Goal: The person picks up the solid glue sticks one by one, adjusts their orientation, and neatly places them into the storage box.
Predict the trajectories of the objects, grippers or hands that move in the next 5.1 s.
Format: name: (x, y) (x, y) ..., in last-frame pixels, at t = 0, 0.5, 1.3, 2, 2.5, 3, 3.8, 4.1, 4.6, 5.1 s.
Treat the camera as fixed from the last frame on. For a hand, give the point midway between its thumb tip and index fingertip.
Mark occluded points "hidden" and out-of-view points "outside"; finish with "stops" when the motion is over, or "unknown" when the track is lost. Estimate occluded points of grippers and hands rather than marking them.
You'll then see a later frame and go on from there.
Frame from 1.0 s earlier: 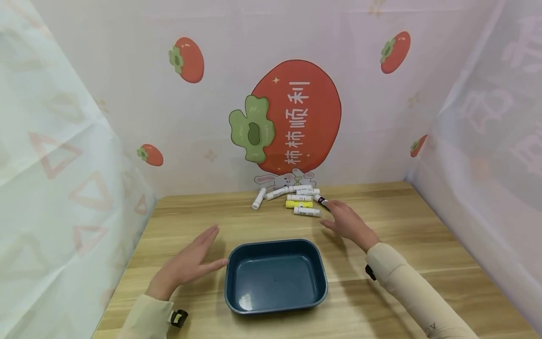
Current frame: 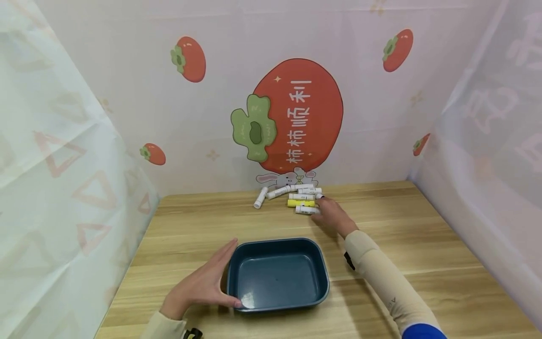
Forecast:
dark teal storage box: (278, 275) (278, 275) (278, 275) (278, 275) (278, 275) (279, 272) (282, 268) (285, 260) (290, 248) (295, 241)
white glue stick: (308, 210) (308, 210) (309, 213) (310, 216) (314, 218) (317, 216) (311, 229) (304, 228) (293, 228) (279, 232)
left hand: (236, 271) (236, 274) (242, 279) stops
right hand: (310, 213) (313, 216) (314, 219) (313, 221) (318, 224) (320, 224) (313, 238) (306, 238) (294, 237) (278, 241)

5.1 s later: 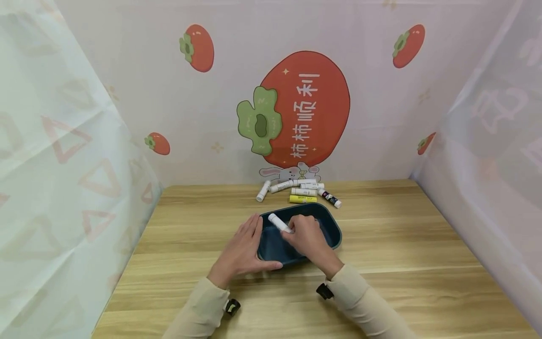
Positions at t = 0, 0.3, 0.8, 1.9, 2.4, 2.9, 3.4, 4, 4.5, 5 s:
white glue stick: (281, 225) (274, 233) (269, 239) (266, 244) stops
right hand: (280, 234) (272, 242) (267, 250) (268, 249) (290, 222) (313, 199) (327, 193) (332, 200) (332, 205) (337, 202)

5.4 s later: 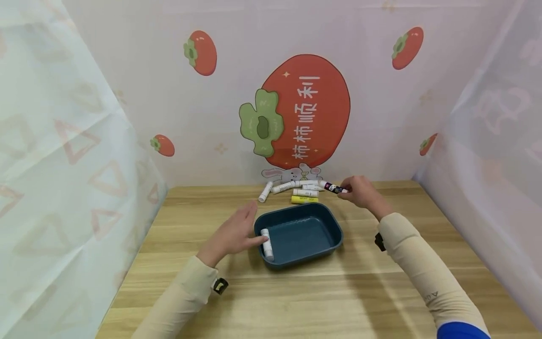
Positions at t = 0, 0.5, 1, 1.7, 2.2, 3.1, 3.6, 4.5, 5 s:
dark blue glue stick with white ends: (334, 188) (315, 196) (291, 213) (288, 218) (287, 203) (287, 197) (287, 199) (290, 217) (281, 233)
left hand: (259, 221) (264, 206) (278, 211) (282, 222) (280, 209) (281, 203) (281, 207) (267, 237) unknown
right hand: (337, 196) (317, 201) (297, 215) (290, 222) (295, 203) (275, 211) (279, 213) (288, 232) (283, 248)

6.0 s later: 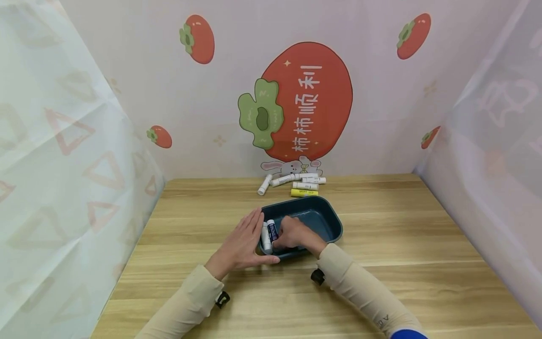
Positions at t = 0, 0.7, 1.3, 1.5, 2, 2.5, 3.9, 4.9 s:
yellow glue stick: (305, 193) (305, 193) (305, 193) (305, 193) (305, 193) (305, 193) (304, 192) (309, 180)
right hand: (274, 248) (276, 247) (286, 235) (291, 226) (306, 199) (311, 188) (310, 197) (316, 185)

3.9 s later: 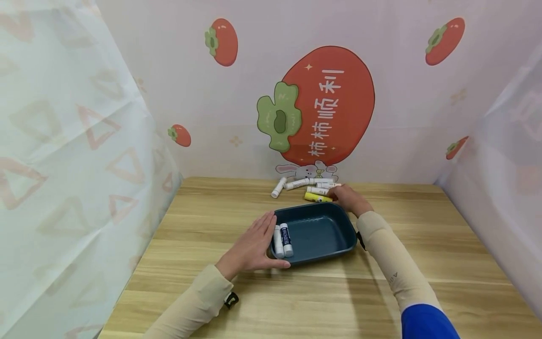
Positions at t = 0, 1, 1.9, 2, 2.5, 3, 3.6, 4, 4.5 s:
yellow glue stick: (318, 198) (325, 186) (299, 217) (296, 220) (296, 219) (290, 201) (290, 201) (292, 203) (300, 223)
right hand: (324, 203) (332, 191) (306, 219) (304, 222) (300, 220) (301, 206) (285, 211) (289, 215) (298, 236)

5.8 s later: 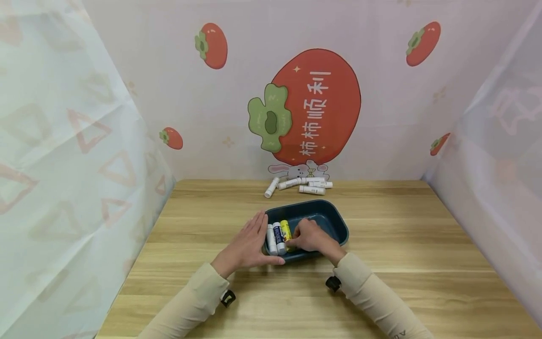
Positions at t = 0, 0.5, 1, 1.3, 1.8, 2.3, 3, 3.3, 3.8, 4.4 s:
white glue stick: (312, 190) (312, 190) (312, 190) (312, 190) (312, 190) (312, 190) (312, 191) (314, 192) (321, 188) (323, 174)
right hand: (286, 247) (291, 239) (302, 215) (309, 199) (317, 188) (318, 192) (319, 198) (321, 200) (326, 195) (330, 185)

